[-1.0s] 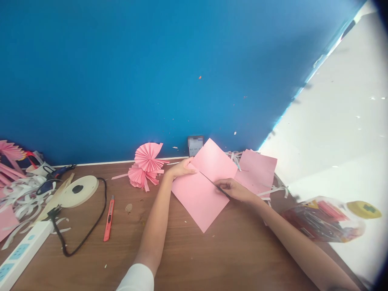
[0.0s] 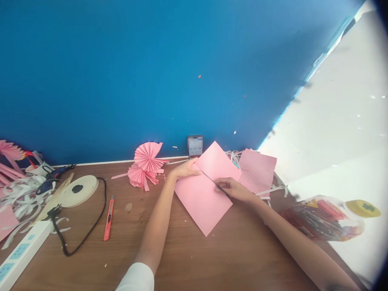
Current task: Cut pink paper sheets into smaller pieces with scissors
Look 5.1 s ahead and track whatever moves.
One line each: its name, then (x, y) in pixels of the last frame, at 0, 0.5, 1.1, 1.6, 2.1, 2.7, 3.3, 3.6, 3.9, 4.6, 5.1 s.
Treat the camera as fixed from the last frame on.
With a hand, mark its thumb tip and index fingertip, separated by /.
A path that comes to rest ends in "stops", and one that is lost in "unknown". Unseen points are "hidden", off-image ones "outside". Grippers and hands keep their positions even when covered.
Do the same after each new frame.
large pink paper sheet: (203, 201) (202, 202) (204, 200) (204, 202) (206, 203) (207, 205) (206, 207) (206, 206) (200, 201) (189, 196) (192, 202)
smaller pink paper piece: (219, 163) (219, 163) (222, 164) (223, 164) (225, 166) stops
black-handled scissors: (218, 186) (218, 185) (218, 185) (218, 185) (219, 185) (220, 186) (220, 186) (218, 185) (216, 185) (224, 172) (227, 172)
left hand: (203, 173)/(206, 160) (202, 173)/(205, 160) (203, 173)/(206, 162) (203, 173)/(206, 162) (206, 175)/(210, 166) (208, 176)/(212, 167) (209, 176)/(212, 167) (208, 177)/(212, 166) (199, 174)/(203, 167) (190, 170)/(192, 170) (194, 176)/(197, 175)
right hand: (217, 189)/(212, 188) (216, 189)/(211, 188) (216, 188)/(212, 186) (216, 188)/(211, 186) (217, 188)/(212, 186) (216, 188)/(212, 185) (216, 188)/(211, 184) (216, 187)/(211, 184) (215, 187)/(212, 183) (223, 176)/(222, 170) (225, 177)/(227, 171)

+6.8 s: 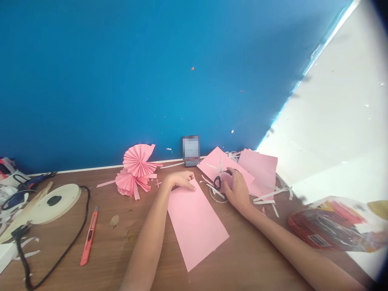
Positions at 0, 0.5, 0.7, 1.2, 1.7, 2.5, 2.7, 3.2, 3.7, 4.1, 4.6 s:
large pink paper sheet: (196, 224) (200, 222) (202, 228) (201, 227) (198, 223) (216, 225) (219, 228) (221, 230) stops
white tape strip: (216, 196) (216, 196) (216, 196) (214, 196) (216, 175) (221, 163) (219, 160) (220, 163) (212, 179) stops
left hand: (194, 191)/(192, 183) (191, 192)/(191, 185) (191, 193)/(195, 185) (189, 192)/(195, 184) (184, 191)/(188, 185) (193, 200)/(190, 193) (196, 202)/(192, 197) (200, 192)/(194, 194) (211, 172)/(210, 177) (217, 176)/(218, 175) (214, 173)/(215, 175)
right hand: (225, 179)/(226, 168) (230, 181)/(229, 181) (224, 184)/(224, 186) (225, 200)/(224, 204) (222, 176)/(221, 180) (230, 165)/(230, 170) (232, 165)/(231, 169) (232, 166)/(230, 170) (217, 183)/(214, 184) (218, 180)/(215, 180) (215, 182)/(211, 174)

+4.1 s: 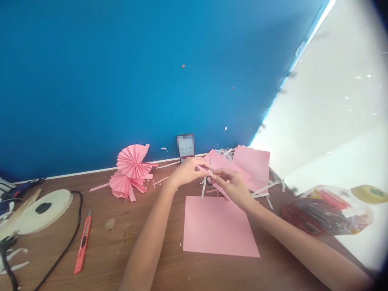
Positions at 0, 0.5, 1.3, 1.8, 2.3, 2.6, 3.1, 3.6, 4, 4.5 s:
white tape strip: (210, 173) (210, 174) (209, 176) (210, 173) (206, 176) (209, 174) (217, 166) (226, 171) (221, 175) (211, 180)
left hand: (212, 172)/(213, 171) (209, 169)/(210, 171) (210, 172)/(208, 173) (211, 171)/(210, 174) (205, 176)/(202, 178) (203, 178)/(197, 177) (204, 183)/(197, 181) (209, 175)/(205, 175) (226, 187)/(218, 187) (210, 172)/(212, 175)
right hand: (213, 176)/(210, 176) (210, 179)/(207, 171) (210, 179)/(207, 173) (212, 177)/(208, 172) (211, 179)/(207, 179) (215, 173)/(214, 178) (223, 169)/(221, 174) (228, 172)/(226, 175) (226, 172)/(223, 174) (219, 183)/(217, 188)

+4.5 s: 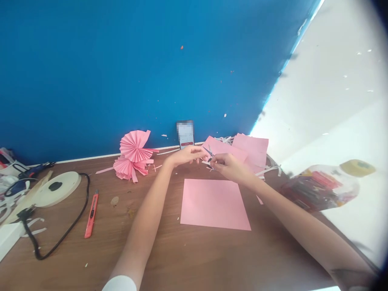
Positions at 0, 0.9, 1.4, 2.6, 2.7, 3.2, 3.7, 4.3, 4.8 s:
large pink paper sheet: (213, 204) (213, 204) (213, 204) (213, 204) (213, 204) (213, 204) (213, 204) (213, 203) (199, 192)
white tape strip: (208, 162) (205, 174) (208, 178) (210, 180) (210, 180) (210, 180) (210, 180) (210, 180) (197, 171)
left hand: (206, 154)/(209, 158) (183, 177)/(183, 170) (183, 181)/(183, 174) (185, 181)/(187, 176) (185, 181)/(187, 176) (184, 181)/(187, 175) (184, 181)/(187, 176) (184, 181)/(187, 176) (172, 174)/(171, 165)
right hand: (214, 164)/(213, 169) (223, 173)/(228, 179) (236, 176)/(238, 179) (249, 183)/(241, 181) (250, 184)/(241, 180) (250, 184)/(241, 180) (252, 185)/(242, 181) (240, 180)/(235, 177) (231, 169)/(229, 172)

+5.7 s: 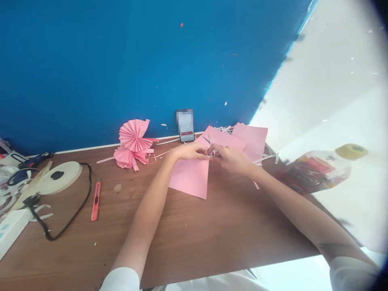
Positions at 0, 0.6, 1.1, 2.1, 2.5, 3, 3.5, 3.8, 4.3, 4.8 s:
large pink paper sheet: (190, 175) (189, 172) (183, 169) (184, 167) (184, 168) (183, 169) (190, 173) (194, 174) (190, 178) (187, 182)
white tape strip: (202, 158) (177, 152) (176, 153) (173, 153) (175, 154) (173, 154) (178, 157) (177, 160) (195, 159) (194, 162)
right hand: (213, 157)/(210, 155) (216, 154)/(214, 154) (211, 153)/(207, 155) (213, 151)/(213, 150) (209, 156)/(208, 155) (210, 154)/(208, 153) (210, 156)/(209, 149) (213, 155)/(212, 145) (206, 161)/(202, 156) (204, 161)/(203, 163)

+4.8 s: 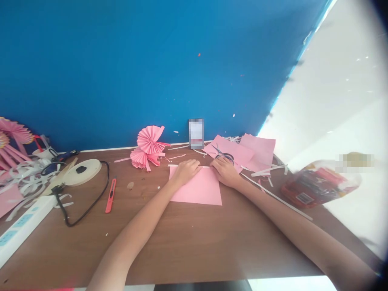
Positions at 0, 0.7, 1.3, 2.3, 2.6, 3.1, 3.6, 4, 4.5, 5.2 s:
large pink paper sheet: (195, 185) (199, 186) (202, 184) (209, 180) (214, 176) (220, 180) (221, 187) (220, 188) (225, 198) (217, 192)
white tape strip: (202, 167) (206, 167) (206, 166) (204, 161) (208, 159) (210, 160) (206, 162) (206, 162) (206, 161) (208, 165)
left hand: (200, 167)/(197, 169) (207, 169)/(202, 170) (205, 167)/(202, 170) (200, 162)/(197, 164) (199, 162)/(196, 164) (199, 161)/(201, 156) (199, 162)/(202, 157) (196, 161)/(202, 155) (204, 162)/(207, 164) (206, 165)/(205, 169)
right hand: (212, 166)/(211, 168) (213, 166)/(212, 169) (214, 167)/(212, 169) (217, 163)/(213, 164) (219, 160)/(214, 159) (217, 159)/(214, 161) (212, 164)/(208, 163) (212, 163)/(208, 164) (205, 167)/(204, 168) (209, 166)/(210, 167)

